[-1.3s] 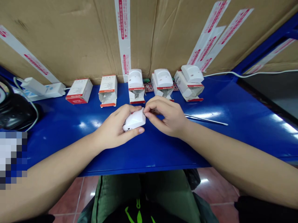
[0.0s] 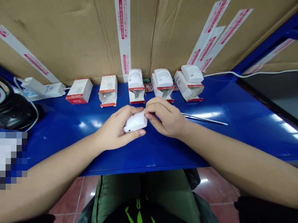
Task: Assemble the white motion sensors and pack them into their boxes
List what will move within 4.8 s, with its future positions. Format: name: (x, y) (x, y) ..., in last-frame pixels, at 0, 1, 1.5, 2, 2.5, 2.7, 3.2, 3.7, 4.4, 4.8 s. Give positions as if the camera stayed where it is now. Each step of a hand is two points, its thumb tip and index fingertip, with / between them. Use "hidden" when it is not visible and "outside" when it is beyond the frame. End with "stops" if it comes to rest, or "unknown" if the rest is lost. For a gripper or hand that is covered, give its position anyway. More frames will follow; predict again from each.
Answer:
left hand: (146, 133)/(142, 114) (145, 132)/(143, 114) (146, 133)/(142, 115) (146, 134)/(142, 117) (145, 132)/(143, 114) (145, 130)/(143, 112) (142, 127)/(141, 112) stops
right hand: (146, 115)/(143, 119) (146, 115)/(144, 120) (146, 116)/(143, 120) (146, 115)/(144, 120) (146, 114)/(144, 121) (145, 112)/(146, 120) (137, 108)/(144, 116) (136, 113)/(143, 114) (144, 116)/(143, 116) (147, 114)/(142, 118)

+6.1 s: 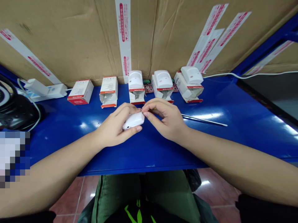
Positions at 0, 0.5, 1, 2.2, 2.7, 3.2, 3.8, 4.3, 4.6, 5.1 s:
white motion sensor: (134, 120) (132, 119) (133, 120) (128, 120) (125, 121) (122, 120) stops
long screwdriver with yellow and black handle: (188, 117) (188, 117) (188, 117) (170, 112) (187, 122) (213, 138) (179, 122) stops
left hand: (142, 129)/(141, 114) (141, 129)/(140, 112) (141, 128)/(144, 110) (135, 128)/(141, 115) (129, 128)/(136, 118) (125, 127)/(132, 119) stops
right hand: (145, 112)/(143, 115) (144, 114)/(139, 116) (141, 116)/(143, 115) (158, 113)/(161, 109) unknown

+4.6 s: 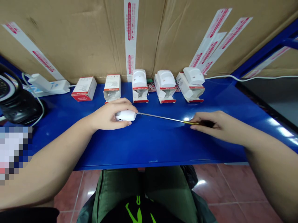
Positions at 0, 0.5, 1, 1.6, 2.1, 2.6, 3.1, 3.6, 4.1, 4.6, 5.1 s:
white motion sensor: (126, 115) (126, 116) (126, 116) (128, 117) (128, 118) (129, 119) (129, 119) (130, 119) (131, 121) (132, 122) (130, 119)
long screwdriver with yellow and black handle: (182, 121) (182, 121) (181, 119) stops
left hand: (131, 123)/(137, 115) (131, 123)/(137, 115) (131, 123)/(138, 115) (131, 123)/(138, 116) (131, 123)/(138, 115) (132, 123)/(140, 116) (132, 123)/(140, 116) (133, 124)/(141, 116) (134, 125)/(142, 117) (134, 125)/(143, 118) (133, 123)/(141, 114)
right hand: (188, 126)/(192, 129) (187, 126)/(193, 127) (188, 124)/(193, 124) (189, 118)/(188, 119) (185, 121)/(189, 121) (185, 117)/(182, 121) (185, 118)/(187, 121) (184, 119)/(190, 120) (183, 117)/(181, 120) (182, 119)/(184, 123) (177, 120)/(181, 122)

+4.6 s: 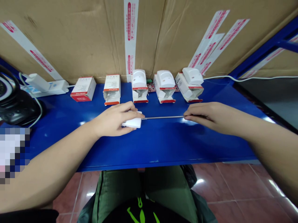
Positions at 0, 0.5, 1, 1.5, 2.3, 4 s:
long screwdriver with yellow and black handle: (183, 116) (182, 117) (185, 123) (185, 120) (189, 119) (195, 124)
left hand: (135, 126)/(143, 118) (134, 124)/(142, 115) (135, 123)/(143, 117) (135, 126)/(143, 117) (140, 129)/(147, 116) (103, 96)/(106, 97)
right hand: (182, 119)/(185, 123) (178, 120)/(182, 122) (177, 127)/(194, 128) (180, 122)/(192, 127) (183, 120)/(193, 126) (107, 95)/(107, 101)

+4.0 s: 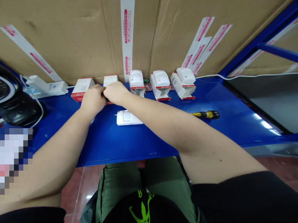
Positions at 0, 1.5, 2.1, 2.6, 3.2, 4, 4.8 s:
white motion sensor: (129, 118) (129, 118) (129, 118) (129, 118) (131, 121) (153, 86) (147, 92)
clear plastic bag: hidden (131, 95) (129, 103) (129, 109) (121, 98) (124, 104) (129, 105)
left hand: (103, 96)/(106, 97) (124, 100)/(126, 94) (130, 111)/(133, 93) (121, 112)/(132, 97) (127, 106)/(123, 89) (132, 113)/(133, 94) (134, 113)/(137, 93)
right hand: (107, 95)/(107, 100) (137, 104)/(137, 98) (138, 112)/(139, 114) (134, 128)/(139, 130) (135, 127)/(129, 118) (148, 94)/(150, 71) (137, 104)/(154, 78)

